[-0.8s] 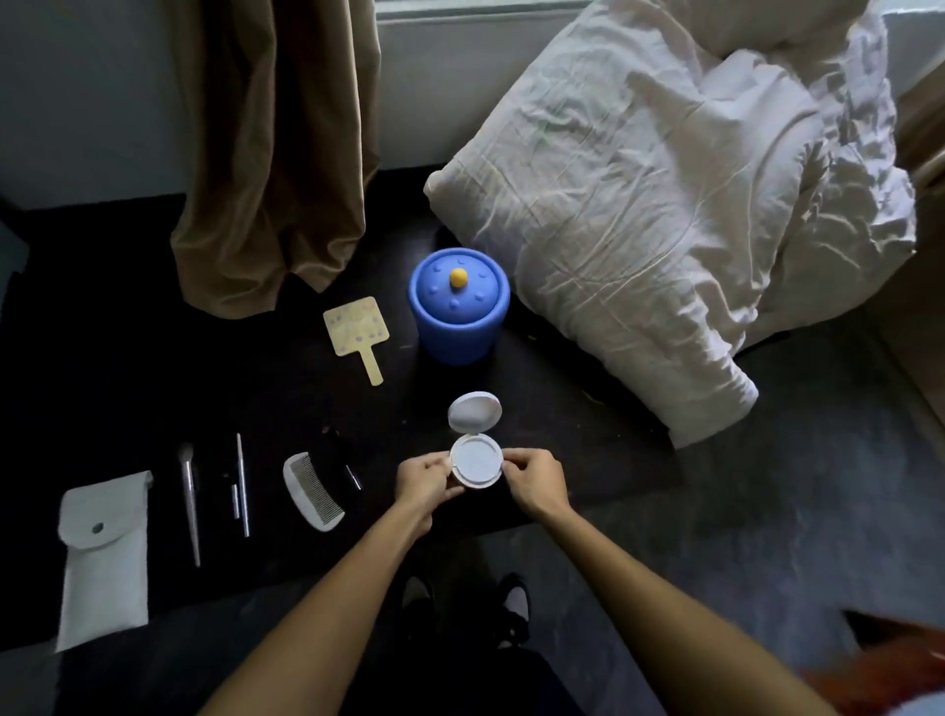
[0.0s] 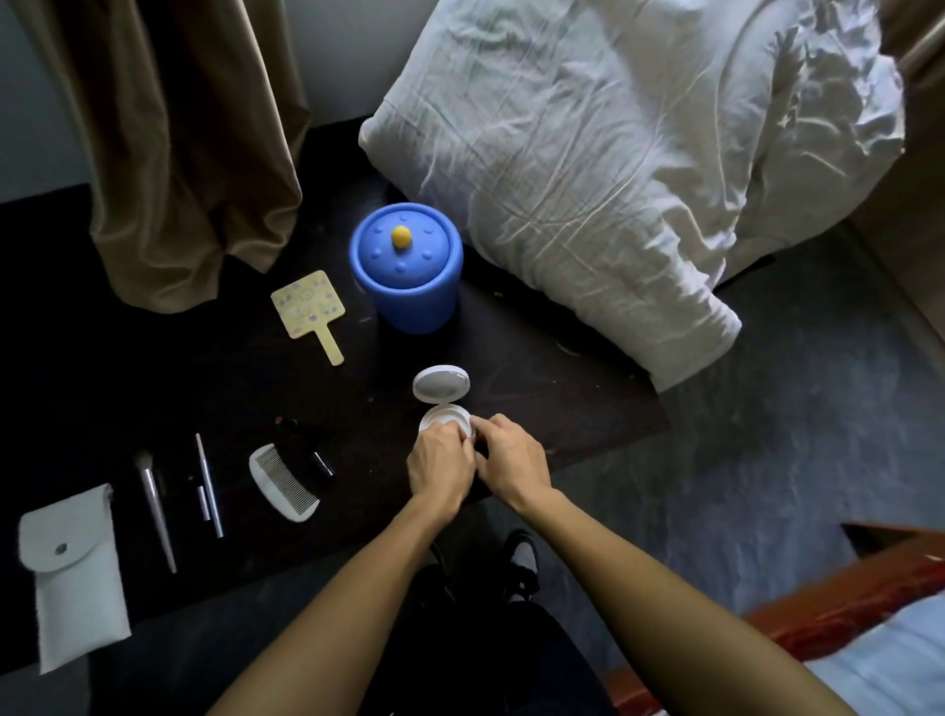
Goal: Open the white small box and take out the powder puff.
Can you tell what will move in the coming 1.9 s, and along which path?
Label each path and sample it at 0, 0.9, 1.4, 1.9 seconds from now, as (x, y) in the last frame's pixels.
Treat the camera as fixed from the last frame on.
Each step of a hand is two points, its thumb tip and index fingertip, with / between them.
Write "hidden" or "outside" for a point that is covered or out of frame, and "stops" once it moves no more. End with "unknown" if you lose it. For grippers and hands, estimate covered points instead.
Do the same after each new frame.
left hand: (466, 429)/(460, 440) (424, 428)/(428, 433) (369, 446)/(381, 446) (348, 418)/(363, 425)
right hand: (469, 449)/(466, 433) (460, 443)/(468, 411) (457, 442)/(466, 414) (423, 408)/(419, 401)

